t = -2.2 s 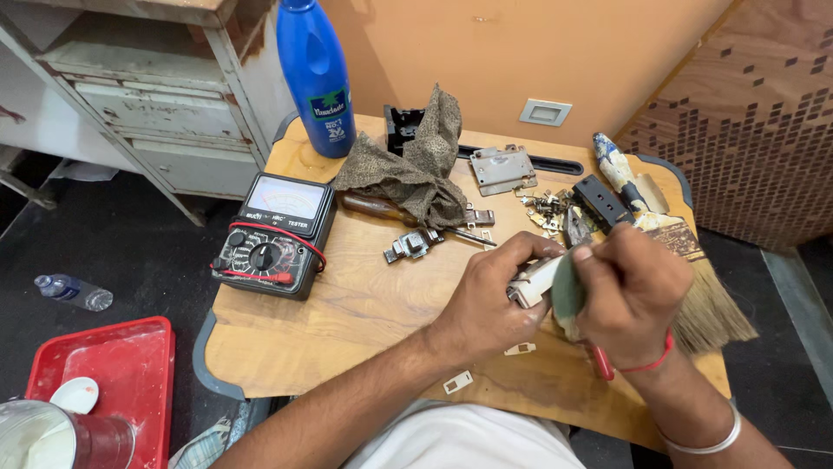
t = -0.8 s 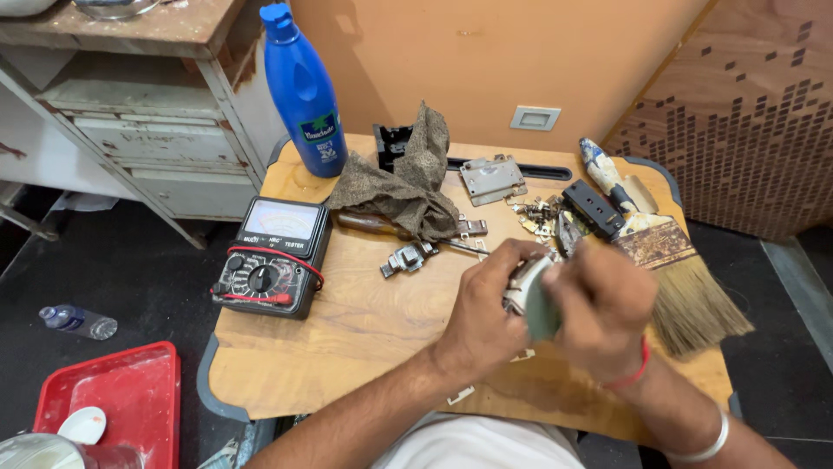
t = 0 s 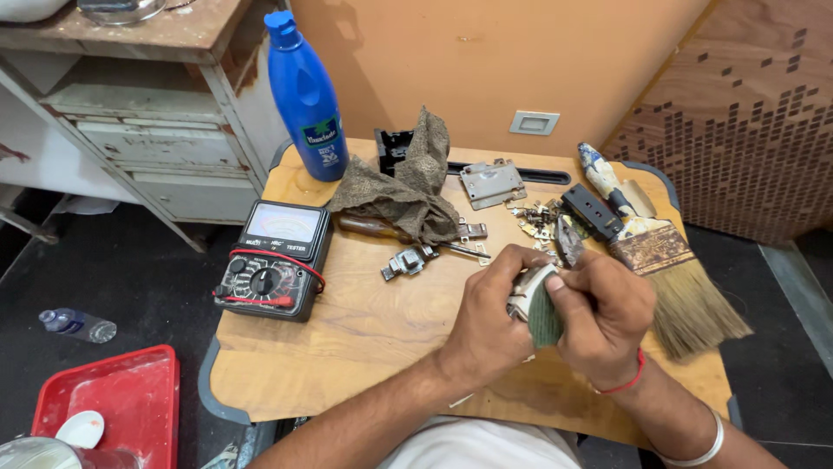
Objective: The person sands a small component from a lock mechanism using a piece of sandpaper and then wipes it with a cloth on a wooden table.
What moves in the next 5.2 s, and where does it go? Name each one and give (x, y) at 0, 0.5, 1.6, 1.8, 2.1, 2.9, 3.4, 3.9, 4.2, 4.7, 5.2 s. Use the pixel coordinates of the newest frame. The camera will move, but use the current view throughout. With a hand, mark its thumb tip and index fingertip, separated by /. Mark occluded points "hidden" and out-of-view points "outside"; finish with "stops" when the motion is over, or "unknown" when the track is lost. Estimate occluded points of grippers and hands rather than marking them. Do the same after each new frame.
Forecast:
green sandpaper piece: (545, 314) (565, 289) (560, 308) (553, 318) (558, 314) (563, 301) (539, 332) (554, 306) (559, 300) (549, 307) (556, 307)
left hand: (549, 309)/(543, 265) (547, 316)/(543, 257) (536, 325)/(547, 269) (538, 328)/(545, 269) (533, 327)/(545, 268) (538, 322)/(545, 268) (554, 320)/(539, 265) (538, 321)/(541, 262) (535, 307)/(540, 260) (534, 325)/(542, 264) (535, 315)/(544, 264)

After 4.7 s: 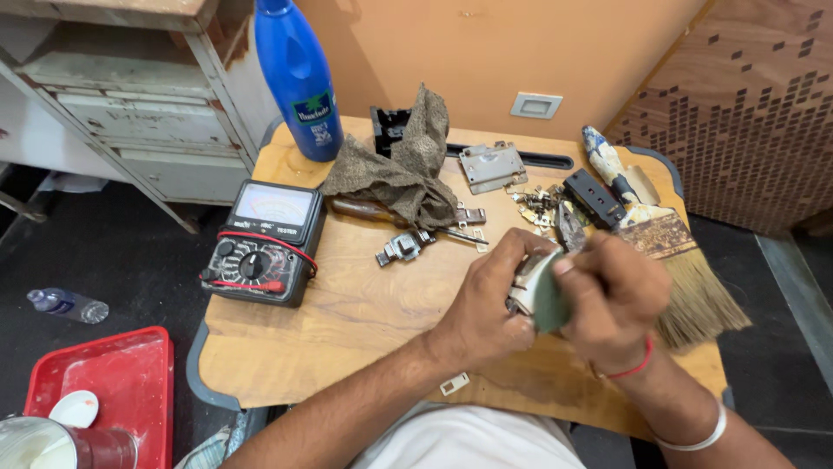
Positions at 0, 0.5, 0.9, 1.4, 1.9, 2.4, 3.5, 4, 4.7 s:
green sandpaper piece: (549, 297) (556, 297) (538, 314) (562, 284) (538, 313) (551, 291) (557, 287) (553, 304) (559, 297)
left hand: (533, 315)/(543, 253) (534, 305)/(546, 253) (554, 301)/(543, 253) (541, 296)/(542, 246) (555, 300)/(540, 249) (547, 309)/(543, 252) (533, 312)/(543, 255) (536, 317)/(545, 257) (536, 319)/(546, 259)
right hand: (567, 263)/(579, 260) (576, 253)/(591, 269) (560, 274)/(573, 280) (574, 249)/(590, 262) (560, 271)/(576, 279) (571, 253)/(581, 267) (576, 253)/(586, 266) stops

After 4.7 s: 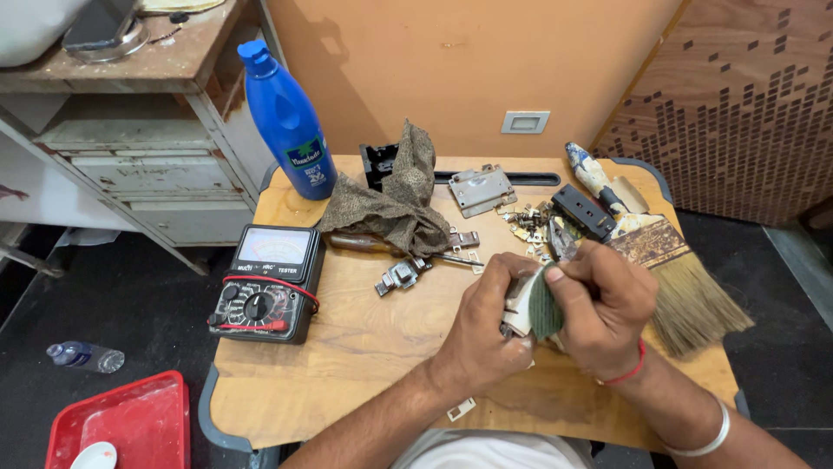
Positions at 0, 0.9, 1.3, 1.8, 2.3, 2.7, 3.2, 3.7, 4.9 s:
green sandpaper piece: (544, 306) (555, 303) (527, 328) (538, 313) (554, 293) (539, 312) (548, 296) (546, 307) (543, 305)
left hand: (525, 330)/(529, 271) (533, 319)/(530, 265) (540, 310)/(524, 264) (529, 321)/(529, 265) (524, 315)/(526, 265) (530, 319)/(528, 264) (524, 315)/(528, 262) (525, 322)/(527, 262) (524, 324)/(534, 269)

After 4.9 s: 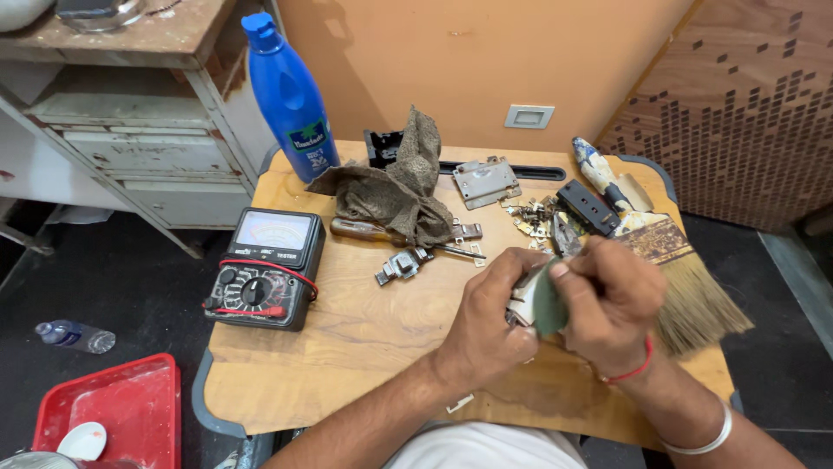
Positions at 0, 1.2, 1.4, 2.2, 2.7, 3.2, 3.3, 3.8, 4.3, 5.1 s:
small white rectangular component: (526, 296) (528, 292) (527, 289) (527, 296) (526, 291) (527, 288) (526, 287) (532, 291) (542, 302) (541, 295)
green sandpaper piece: (549, 301) (561, 294) (546, 314) (547, 316) (547, 312) (561, 299) (535, 330) (545, 327) (564, 300) (571, 293)
left hand: (529, 320)/(541, 265) (537, 309)/(539, 257) (546, 316)/(535, 260) (543, 321)/(540, 266) (542, 316)/(538, 259) (538, 305)/(534, 257) (551, 299)/(535, 256) (563, 306)/(534, 257) (552, 328)/(547, 263) (545, 317)/(543, 261)
right hand: (562, 268)/(577, 279) (569, 260)/(587, 273) (563, 276)/(579, 281) (566, 278)/(579, 283) (563, 273)/(578, 283) (566, 267)/(577, 274) (555, 288)/(568, 289) (558, 278)/(575, 282) (575, 264)/(589, 270) (573, 259)/(587, 261)

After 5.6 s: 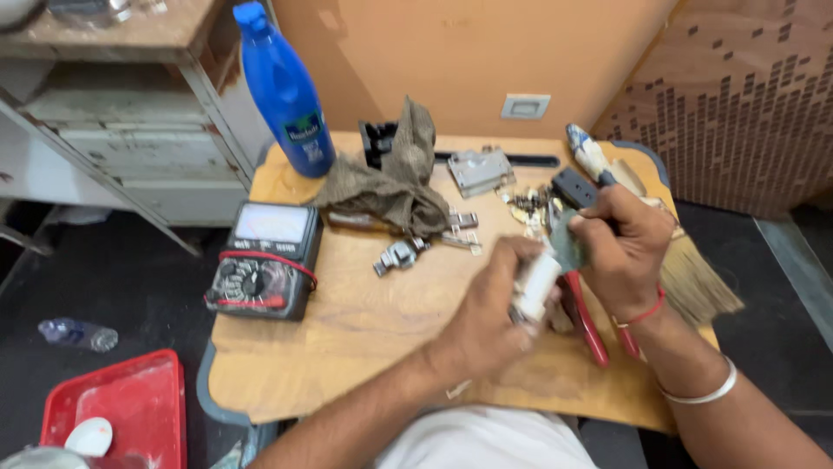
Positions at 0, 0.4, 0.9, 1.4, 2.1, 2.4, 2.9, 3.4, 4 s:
small white rectangular component: (535, 287) (520, 268) (492, 257) (445, 251) (412, 243) (424, 243) (423, 229) (432, 245) (447, 257)
green sandpaper piece: (565, 241) (580, 221) (568, 260) (530, 228) hidden hidden hidden hidden hidden
brown woven cloth: (389, 184) (389, 184) (389, 184) (389, 184) (431, 183) (459, 236) (470, 217) (486, 247) (505, 242)
left hand: (542, 312)/(543, 252) (554, 268)/(541, 229) (519, 262)/(495, 231) (460, 256)/(442, 224) (432, 249)/(415, 192) (427, 255)/(438, 216) (431, 236)/(430, 184) (448, 248)/(459, 202) (466, 255)/(472, 209)
right hand: (579, 223)/(589, 231) (602, 207)/(599, 189) (587, 231)/(575, 223) (514, 188)/(516, 209) (451, 253)/(446, 236) (437, 210)/(442, 197) (474, 206)/(475, 197) (471, 165)/(479, 164) (476, 146)/(491, 146)

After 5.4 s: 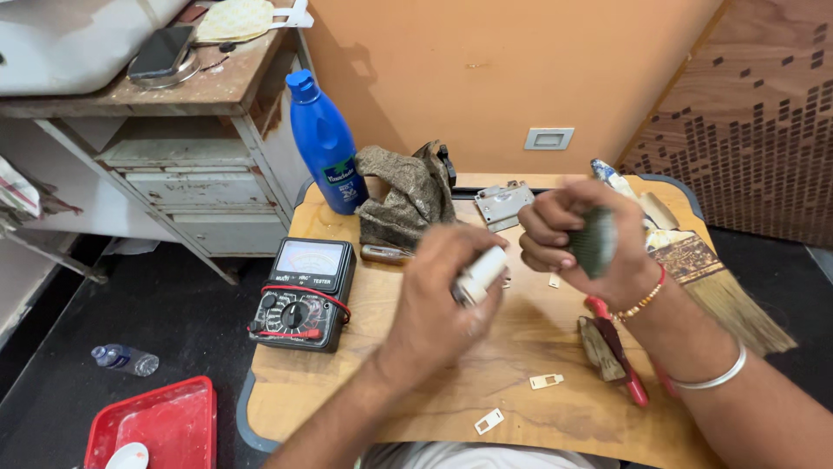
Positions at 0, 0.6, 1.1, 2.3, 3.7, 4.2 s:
small white rectangular component: (479, 275) (436, 245) (426, 236) (409, 232) (512, 302) (510, 302)
green sandpaper piece: (592, 241) (531, 233) (494, 228) (551, 205) (524, 313) (520, 304)
brown woven cloth: (406, 195) (415, 195) (413, 192) (438, 249) (407, 251) (407, 251)
black plastic housing: (445, 167) (438, 158) (428, 185) stops
left hand: (498, 278)/(495, 246) (433, 256)/(424, 242) (432, 244)/(427, 221) (422, 233)/(415, 213) (520, 328)/(517, 268) (516, 322)/(514, 266)
right hand: (562, 177)/(576, 230) (433, 175)/(461, 184) (454, 212)/(459, 208) (533, 147)/(525, 177) (535, 272)/(538, 267) (536, 260)/(541, 252)

